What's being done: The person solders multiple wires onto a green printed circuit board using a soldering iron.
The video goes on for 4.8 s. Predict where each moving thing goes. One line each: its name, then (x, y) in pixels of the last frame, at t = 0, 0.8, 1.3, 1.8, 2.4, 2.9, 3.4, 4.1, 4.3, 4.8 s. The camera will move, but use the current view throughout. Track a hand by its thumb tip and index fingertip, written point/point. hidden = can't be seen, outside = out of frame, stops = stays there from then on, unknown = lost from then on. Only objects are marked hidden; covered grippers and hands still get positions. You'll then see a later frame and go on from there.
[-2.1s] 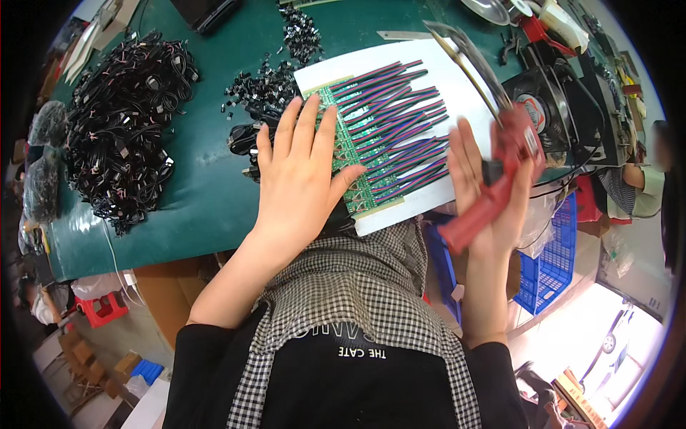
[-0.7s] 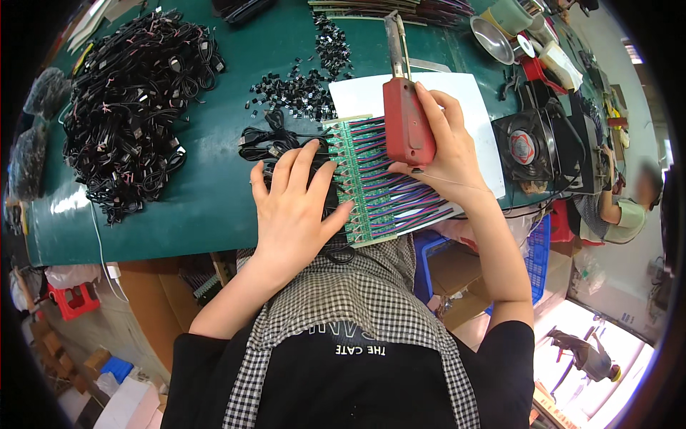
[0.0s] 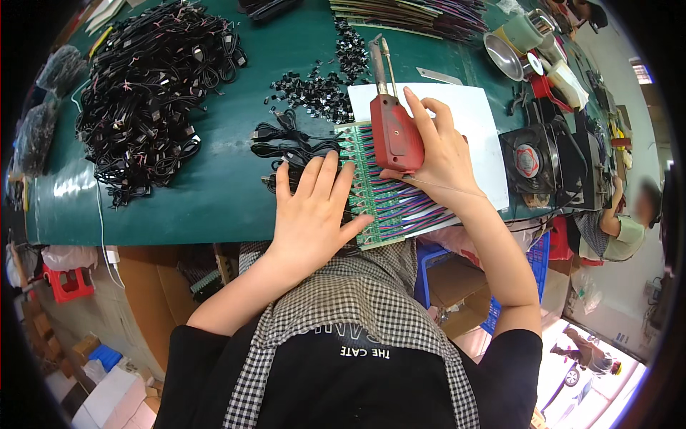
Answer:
red soldering gun: (393, 129) (387, 128) (387, 128) (388, 122) (540, 183) (477, 167) (488, 185) (482, 200) (487, 201) (481, 190)
circuit board with black cables and ribbon wires: (360, 184) (357, 181) (362, 179) (349, 176) (257, 231) (193, 317) hidden hidden hidden hidden
small black connector: hidden hidden hidden hidden hidden hidden hidden (273, 113) (272, 112) (332, 155)
left hand: (360, 212)/(344, 164) (355, 208)/(340, 160) (360, 211)/(346, 161) (339, 139)/(321, 116) (204, 191)/(200, 154) (146, 312)/(140, 300) (393, 243)/(413, 199) (273, 118)/(265, 111) (272, 116)/(264, 112) (325, 142)/(331, 140)
right hand: (389, 176)/(407, 93) (383, 165)/(402, 85) (383, 166)/(398, 86) (384, 170)/(407, 87) (542, 209)/(519, 159) (497, 180)/(449, 147) (504, 203)/(467, 171) (501, 223)/(461, 192) (503, 224)/(463, 194) (492, 203)/(457, 184)

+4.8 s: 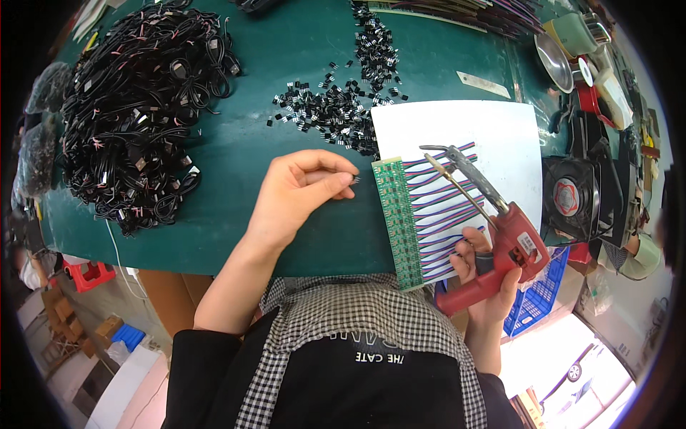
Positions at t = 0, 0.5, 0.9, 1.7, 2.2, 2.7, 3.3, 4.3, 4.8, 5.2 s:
red soldering gun: (514, 236) (500, 258) (485, 269) (478, 273) (481, 278) (489, 278) (492, 272) (480, 275) (477, 278) (480, 282)
small black connector: (355, 180) (373, 169) stops
small black connector: hidden hidden hidden hidden hidden hidden (269, 121) (375, 178) stops
left hand: (346, 177)/(353, 171) (365, 169)/(366, 165) (368, 172)/(368, 162) (369, 173)/(367, 163) (368, 173)/(366, 165) (369, 173)/(366, 165) (262, 124)/(255, 118) (370, 182)/(357, 166) stops
right hand: (523, 263)/(491, 217) (468, 300)/(469, 248) (458, 311)/(455, 264) (440, 299)/(454, 254) (442, 312)/(452, 257) (461, 314)/(455, 267) (473, 309)/(461, 261) (461, 306)/(449, 266) (453, 311)/(454, 258) (453, 313)/(453, 263)

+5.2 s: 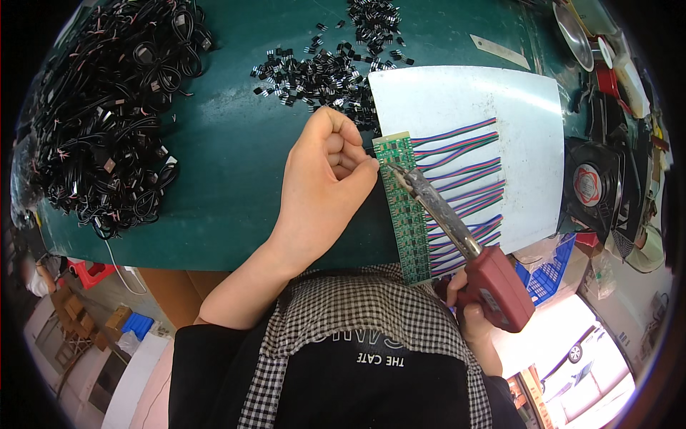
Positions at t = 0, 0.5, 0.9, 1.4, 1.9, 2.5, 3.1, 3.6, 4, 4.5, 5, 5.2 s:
red soldering gun: (493, 277) (499, 280) (554, 343) (576, 339) (493, 279) (497, 283) (506, 280) (499, 281) (499, 280) (491, 279) stops
small black connector: hidden hidden hidden hidden hidden hidden (265, 94) (377, 181) (380, 176) stops
left hand: (370, 162)/(353, 146) (368, 160)/(352, 144) (354, 151)/(341, 141) (357, 145)/(359, 140) (373, 158)/(368, 166) (372, 159)/(365, 169) (256, 103)/(251, 90) (368, 179)/(369, 171) (371, 178)/(373, 169) stops
right hand: (463, 312)/(464, 251) (472, 314)/(467, 259) (530, 359)/(544, 309) (565, 331)/(579, 309) (463, 306)/(461, 261) (455, 308)/(466, 260) (478, 314)/(464, 262) (472, 321)/(466, 262) (474, 325)/(466, 263) (470, 311)/(457, 263) (454, 310)/(460, 254) (453, 309)/(459, 254)

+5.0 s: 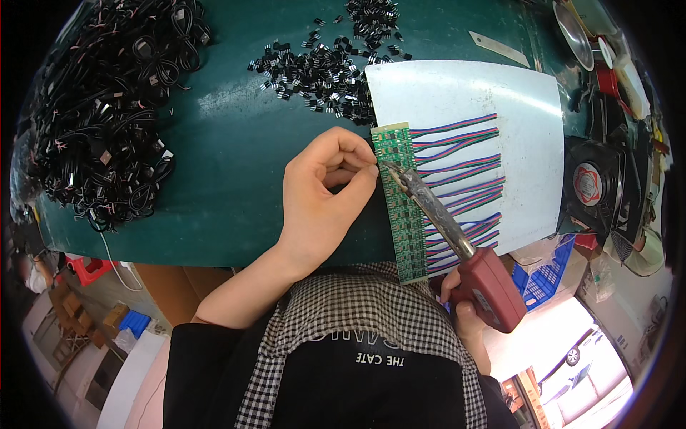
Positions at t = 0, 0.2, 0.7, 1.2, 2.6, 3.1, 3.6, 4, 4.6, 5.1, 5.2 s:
red soldering gun: (488, 279) (487, 279) (485, 283) (485, 283) (502, 283) (499, 283) (488, 286) (485, 284) (484, 288) (494, 286) (499, 287)
small black connector: hidden hidden hidden hidden (343, 151) (380, 180) stops
left hand: (371, 168)/(369, 159) (371, 168)/(368, 161) (371, 170)/(366, 164) (370, 167)/(366, 164) (328, 152)/(334, 140) (369, 182)/(370, 172) (374, 179)/(358, 163) (371, 178)/(358, 160) unknown
right hand: (451, 309)/(458, 253) (450, 308)/(457, 253) (452, 309)/(458, 257) (448, 308)/(456, 262) (477, 328)/(469, 265) (471, 327)/(463, 266) (456, 318)/(454, 265) (451, 315)/(455, 261) (446, 315)/(453, 270) (474, 327)/(465, 267) (479, 335)/(463, 272)

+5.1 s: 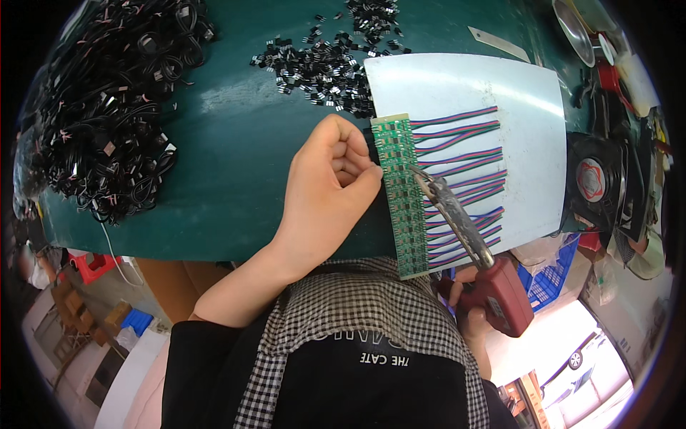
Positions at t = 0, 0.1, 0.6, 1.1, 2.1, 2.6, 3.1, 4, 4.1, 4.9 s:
red soldering gun: (498, 284) (503, 285) (505, 283) (505, 284) (488, 288) (486, 287) (488, 289) (497, 294) (496, 298) (492, 307)
small black connector: hidden hidden (294, 85) (342, 151) (385, 184) stops
small black connector: hidden hidden hidden hidden hidden hidden hidden (317, 97) (328, 102) (293, 112)
left hand: (376, 171)/(361, 155) (379, 169)/(364, 157) (290, 92)/(280, 80) (331, 147)/(339, 143) (378, 184)/(365, 168) (378, 181)/(365, 167) (375, 182)/(360, 168) (318, 114)/(308, 98) (318, 106)/(313, 91) (284, 115)/(284, 103)
right hand: (477, 326)/(469, 265) (482, 335)/(467, 271) (482, 323)/(465, 266) (483, 325)/(471, 264) (462, 317)/(454, 277) (459, 312)/(454, 274) (460, 319)/(454, 276) (474, 330)/(461, 275) (472, 333)/(461, 277) (469, 343)/(458, 287)

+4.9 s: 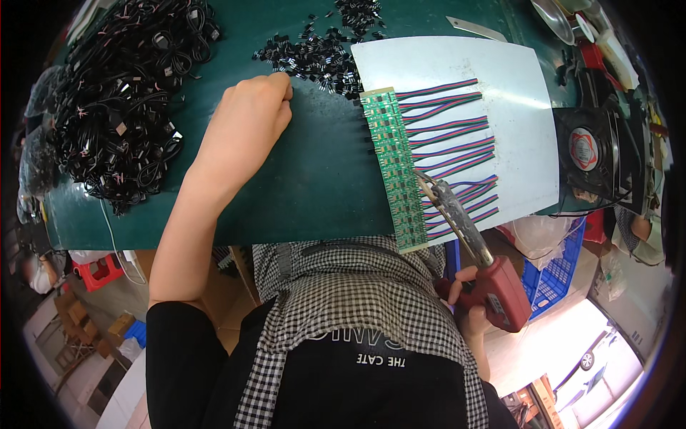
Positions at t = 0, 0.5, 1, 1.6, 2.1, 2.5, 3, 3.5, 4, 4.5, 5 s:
red soldering gun: (498, 284) (502, 281) (500, 277) (490, 277) (486, 274) (482, 272) (485, 274) (497, 277) (500, 276) (494, 283) (483, 280)
small black connector: (288, 99) (282, 119) (358, 179) (377, 164) stops
small black connector: hidden (291, 89) (291, 89) (291, 89) (291, 89) (291, 89) (291, 89) (291, 89) (291, 87) (351, 161) (382, 180)
left hand: (280, 102)/(280, 91) (272, 126)/(275, 119) (347, 184)/(355, 175) (373, 164)/(354, 150) (376, 164)/(357, 142) (375, 164)/(359, 142) (375, 164)/(359, 144) (375, 162)/(359, 145) (290, 91)/(278, 81) (339, 161)/(345, 155) (369, 184)/(375, 170)
right hand: (477, 323)/(460, 269) (480, 318)/(464, 265) (480, 320)/(463, 263) (468, 304)/(450, 268) (454, 300)/(454, 258) (445, 300)/(454, 252) (459, 303)/(453, 256) (472, 308)/(464, 258) (480, 315)/(463, 261) (468, 317)/(463, 266) (454, 303)/(445, 268)

